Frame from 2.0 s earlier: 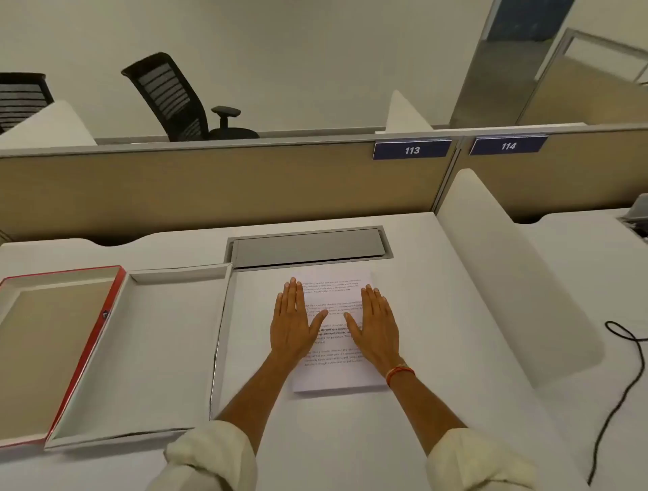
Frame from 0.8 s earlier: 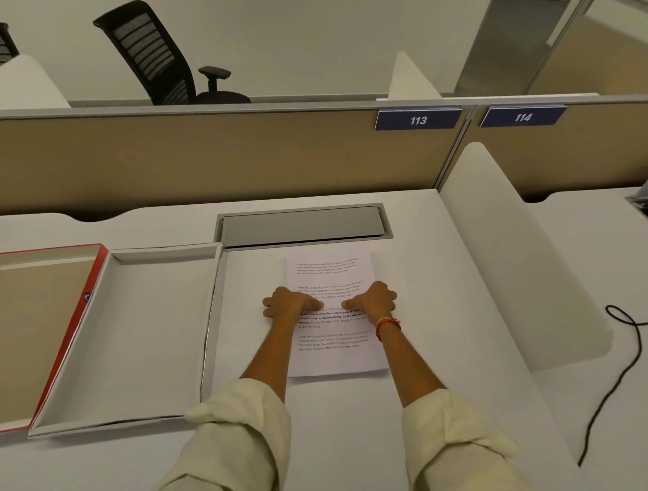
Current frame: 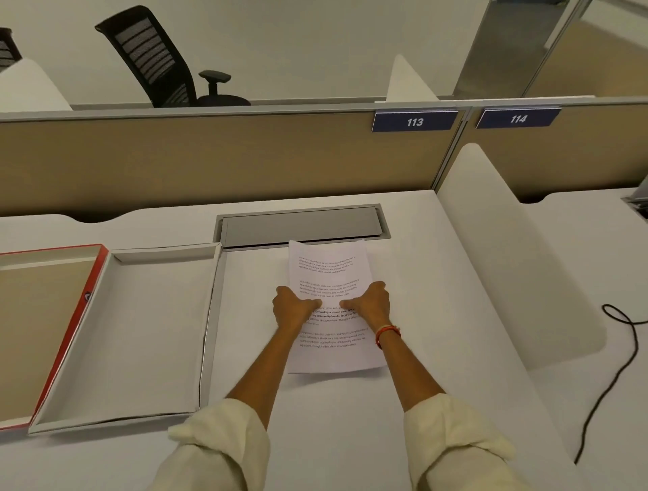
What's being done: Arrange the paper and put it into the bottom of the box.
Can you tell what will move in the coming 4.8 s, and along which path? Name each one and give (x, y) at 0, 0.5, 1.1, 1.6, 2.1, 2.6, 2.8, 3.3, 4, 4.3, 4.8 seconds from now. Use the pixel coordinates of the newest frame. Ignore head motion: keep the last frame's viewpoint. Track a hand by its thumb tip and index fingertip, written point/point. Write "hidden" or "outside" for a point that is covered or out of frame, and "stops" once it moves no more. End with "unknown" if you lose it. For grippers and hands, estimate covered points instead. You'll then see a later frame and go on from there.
stack of printed white paper: (332, 305) (335, 268) (348, 279) (345, 278) (341, 266) (322, 293) (304, 298) (235, 305) (145, 315) (121, 319) (121, 323)
left hand: (321, 301)/(296, 295) (322, 271)/(293, 264) (332, 282)/(298, 268) (330, 282)/(293, 260) (328, 266)/(297, 252) (307, 280)/(282, 271) (292, 285)/(267, 275) (222, 293)/(201, 284) (135, 306)/(118, 298) (113, 312)/(96, 296) (113, 320)/(93, 306)
right hand: (339, 302)/(366, 292) (348, 269)/(383, 256) (353, 284)/(392, 264) (352, 284)/(392, 261) (351, 266)/(386, 256) (332, 285)/(361, 273) (316, 290)/(346, 278) (247, 296)/(282, 281) (164, 306)/(203, 287) (144, 310)/(171, 294) (144, 317)/(171, 303)

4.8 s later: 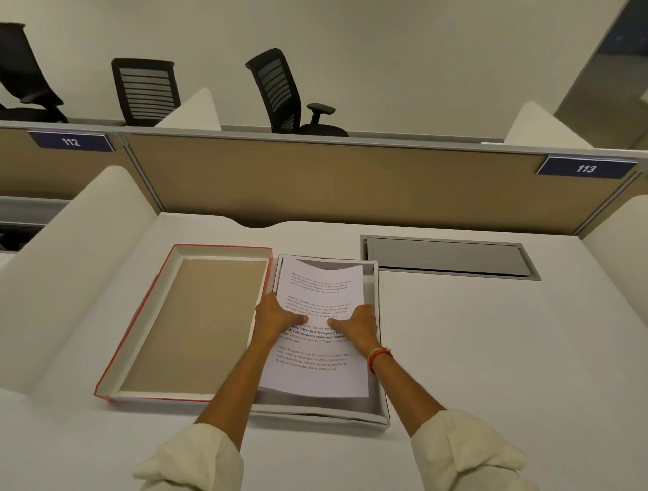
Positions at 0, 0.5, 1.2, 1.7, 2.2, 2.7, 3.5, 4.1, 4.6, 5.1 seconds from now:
left hand: (309, 319)/(292, 304) (310, 324)/(296, 311) (313, 326)/(297, 311) (316, 325)/(294, 311) (310, 322)/(289, 315) (305, 328)/(290, 320) (327, 365)/(321, 361) (336, 374)/(325, 366) stops
right hand: (328, 321)/(345, 312) (331, 324)/(351, 316) (334, 326)/(355, 320) (338, 330)/(356, 321) (343, 335)/(361, 323) (344, 337)/(355, 327) (334, 277)/(338, 265) (330, 267)/(329, 275) (324, 270)/(322, 275) (326, 270)/(322, 274)

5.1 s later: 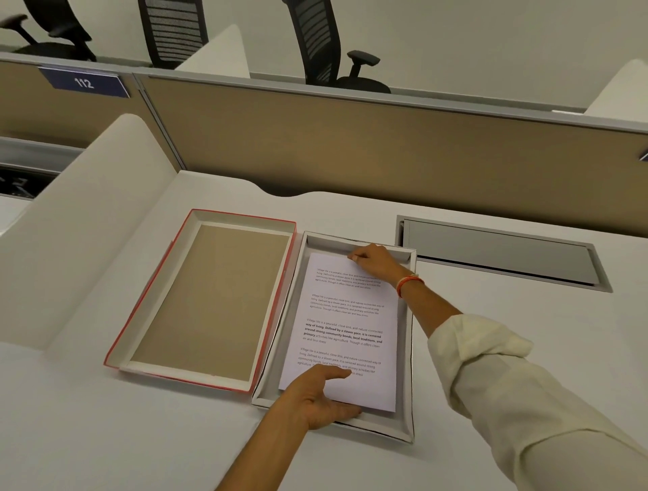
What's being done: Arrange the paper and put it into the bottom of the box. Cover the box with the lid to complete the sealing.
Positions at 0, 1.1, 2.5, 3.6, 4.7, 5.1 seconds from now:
red cardboard box lid: (214, 297) (213, 297) (190, 296) (272, 312) (346, 322) (345, 322)
left hand: (358, 384)/(345, 367) (138, 330)/(119, 313) (103, 317)/(84, 288) (211, 307)/(235, 315) (287, 304)/(282, 288) (287, 304)/(280, 287)
right hand: (355, 256)/(351, 258) (253, 309)/(275, 280) (140, 251)/(164, 247) (359, 300)/(343, 289) (420, 323)/(409, 336) (419, 324)/(409, 344)

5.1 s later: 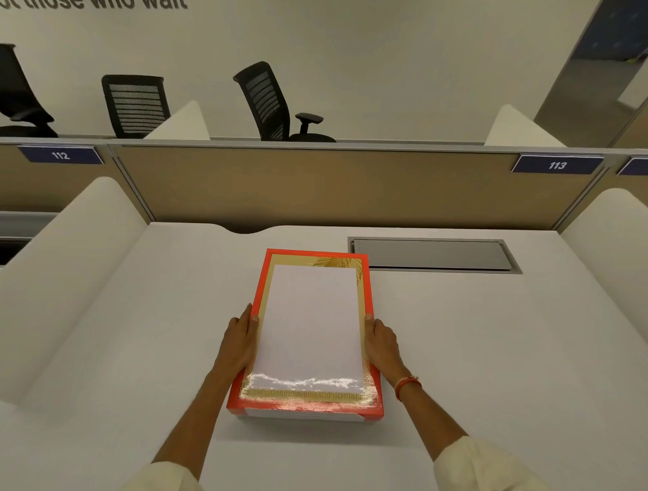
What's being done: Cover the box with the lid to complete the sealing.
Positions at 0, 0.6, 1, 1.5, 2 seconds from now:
left hand: (256, 316)/(250, 305) (270, 312)/(253, 292) (294, 320)/(279, 292) (295, 323)/(279, 297) (295, 323)/(278, 299)
right hand: (369, 316)/(365, 336) (346, 314)/(370, 297) (326, 325)/(348, 297) stops

